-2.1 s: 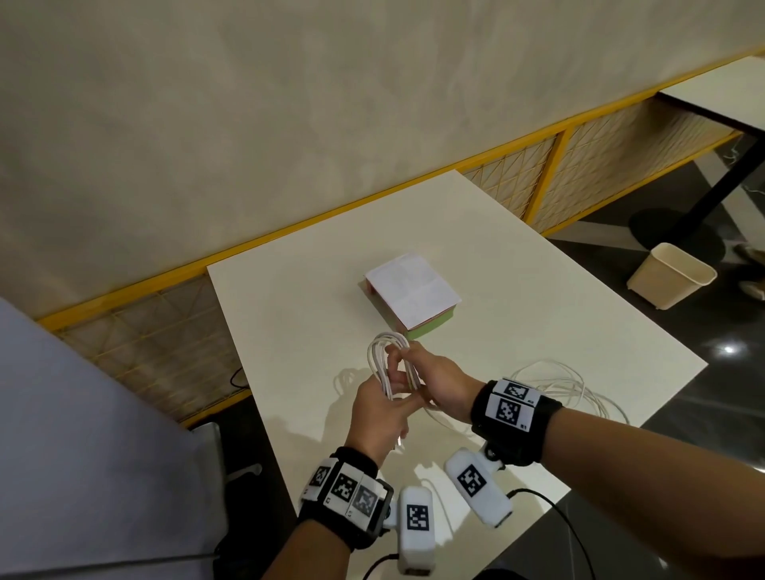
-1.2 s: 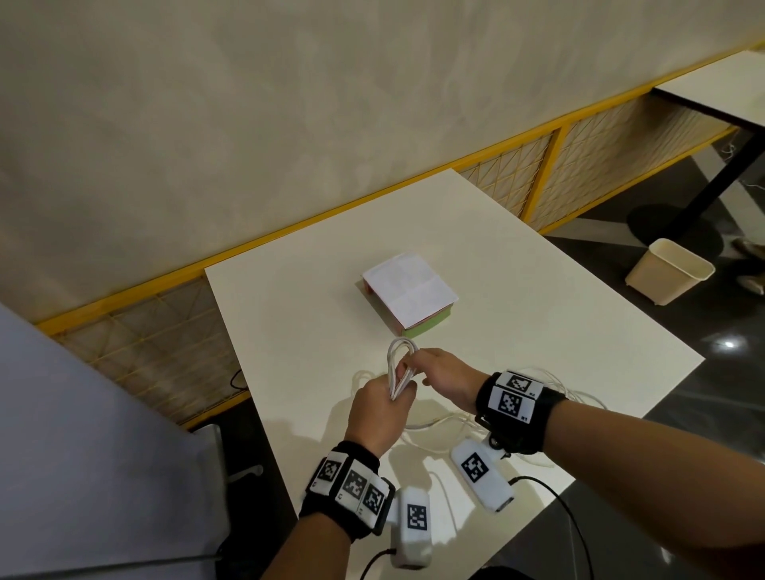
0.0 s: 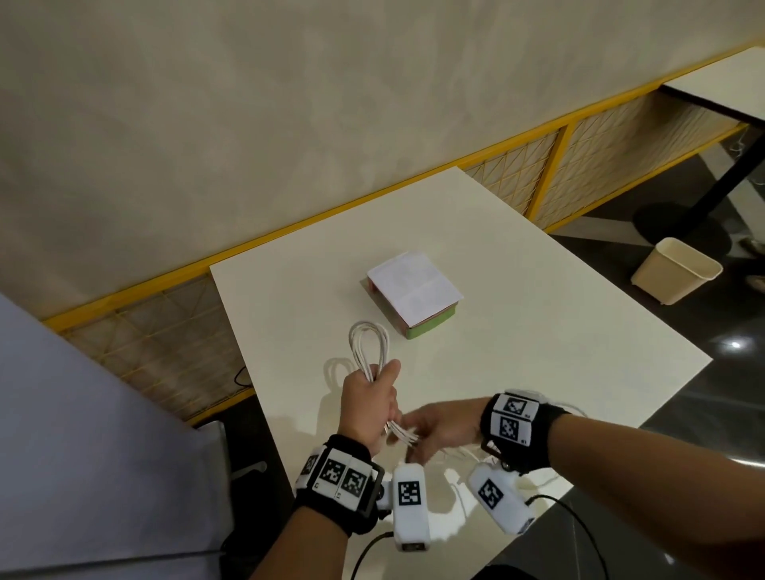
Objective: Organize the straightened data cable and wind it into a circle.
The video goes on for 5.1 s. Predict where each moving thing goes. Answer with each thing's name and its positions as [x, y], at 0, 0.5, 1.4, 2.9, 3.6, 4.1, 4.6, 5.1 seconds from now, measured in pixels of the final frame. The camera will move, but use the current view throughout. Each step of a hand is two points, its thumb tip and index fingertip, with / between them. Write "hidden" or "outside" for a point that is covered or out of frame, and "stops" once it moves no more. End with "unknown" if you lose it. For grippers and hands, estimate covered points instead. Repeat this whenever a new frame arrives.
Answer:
white data cable: [372, 361] [359, 371] [397, 382] [382, 349] [357, 340] [335, 352] [377, 370] [392, 380]
left hand: [398, 366]/[390, 385] [394, 370]/[376, 393] [430, 403]/[400, 416] [402, 366]/[399, 372] [391, 340]/[380, 375] [370, 349]/[357, 377] [411, 388]/[391, 390] [408, 391]/[395, 403]
right hand: [410, 464]/[394, 455] [450, 417]/[472, 415] [407, 358]/[382, 334] [388, 325]/[362, 310] [375, 431]/[372, 412] [426, 397]/[446, 401] [399, 371]/[402, 370] [406, 352]/[377, 324]

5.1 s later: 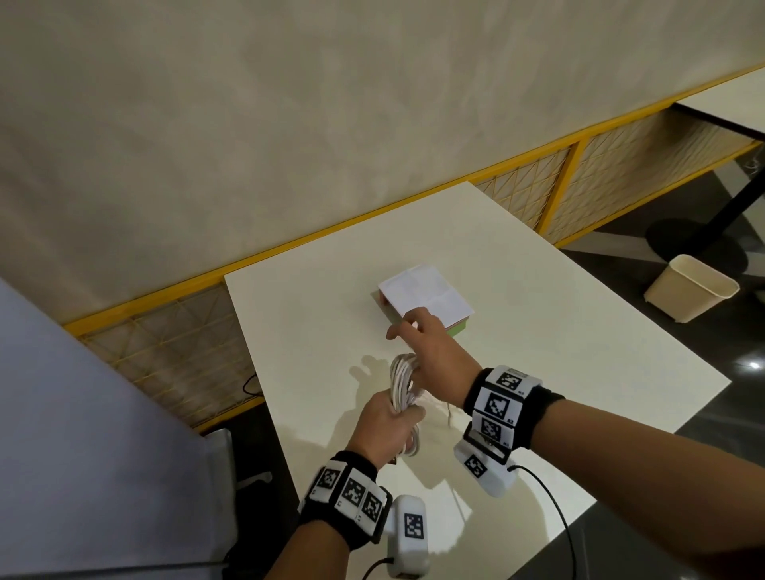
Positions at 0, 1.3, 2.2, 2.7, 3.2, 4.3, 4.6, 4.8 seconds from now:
white data cable: [404, 395] [395, 377] [345, 370] [369, 376] [409, 394] [399, 403] [384, 400] [371, 404]
left hand: [419, 407]/[407, 418] [425, 398]/[430, 406] [364, 356]/[370, 374] [384, 374]/[384, 401] [423, 400]/[419, 407] [426, 405]/[426, 405] [411, 398]/[405, 416] [402, 399]/[394, 418]
right hand: [418, 367]/[389, 339] [415, 359]/[380, 353] [407, 435]/[408, 442] [422, 431]/[427, 430] [428, 415]/[432, 416] [407, 358]/[412, 361] [410, 359]/[407, 358] [434, 387]/[432, 381]

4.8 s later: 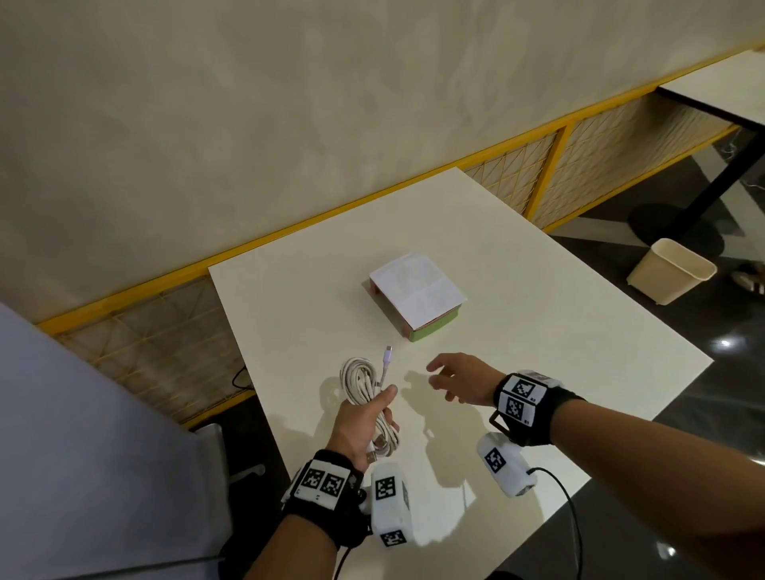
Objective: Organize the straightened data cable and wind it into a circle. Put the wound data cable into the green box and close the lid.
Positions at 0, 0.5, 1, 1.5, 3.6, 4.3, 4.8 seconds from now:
white data cable: [367, 396] [385, 312] [431, 279] [427, 276] [449, 278] [463, 293] [451, 317]
green box drawer: [434, 325] [434, 325] [434, 325] [440, 319] [470, 310] stops
left hand: [398, 389]/[391, 409] [384, 346]/[381, 356] [418, 316]/[413, 322] [414, 318]/[412, 328] [454, 352]/[447, 328] [481, 356]/[447, 328] [424, 337]/[409, 309]
right hand: [429, 376]/[427, 370] [457, 358]/[443, 330] [454, 349]/[439, 315] [455, 350]/[438, 317] [427, 313]/[425, 311] [451, 327]/[457, 331] [460, 345]/[458, 342]

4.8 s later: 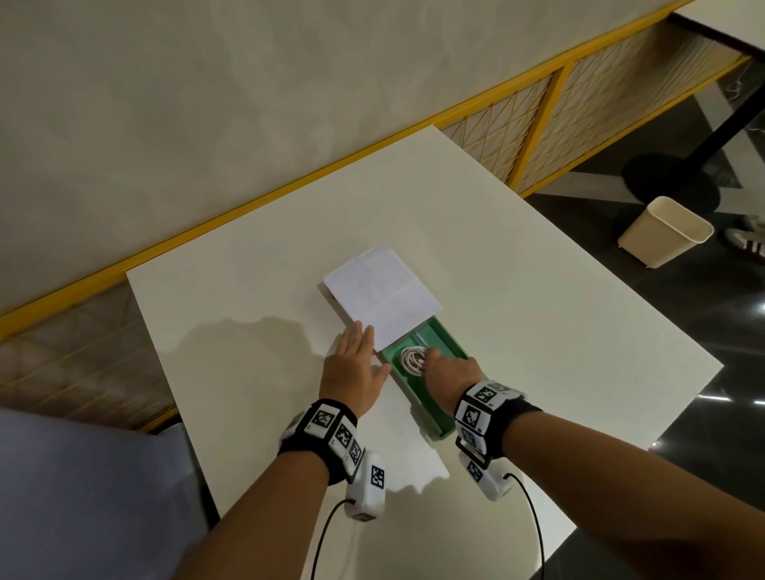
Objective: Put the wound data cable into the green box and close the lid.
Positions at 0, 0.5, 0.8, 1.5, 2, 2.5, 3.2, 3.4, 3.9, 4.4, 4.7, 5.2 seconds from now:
white data cable: [415, 361] [405, 356] [399, 348] [403, 349] [411, 351] [413, 334] [413, 334] [413, 334] [413, 334] [413, 334] hidden hidden
green box drawer: [430, 373] [430, 373] [431, 356] [408, 359] [415, 359] [417, 355] [413, 345] [411, 339] [411, 339] [412, 342] [415, 330] [406, 338]
left hand: [388, 363]/[370, 325] [380, 351]/[372, 327] [387, 355]/[372, 330] [380, 360]/[371, 329] [378, 363]/[371, 329] [371, 355]/[373, 325] [367, 358]/[395, 333] [369, 358]/[394, 333] [355, 355]/[395, 331] [355, 358]/[395, 333] [358, 358]/[396, 333] [359, 353]/[382, 318]
right hand: [432, 368]/[431, 361] [424, 360]/[426, 353] [411, 355]/[420, 341] [404, 357]/[410, 327] [419, 378]/[431, 346] [437, 343]/[446, 319] [457, 318]/[430, 336] [452, 308]/[422, 327] [410, 338]/[412, 350] [412, 342]/[411, 352] [408, 337]/[403, 344] [418, 346]/[410, 347]

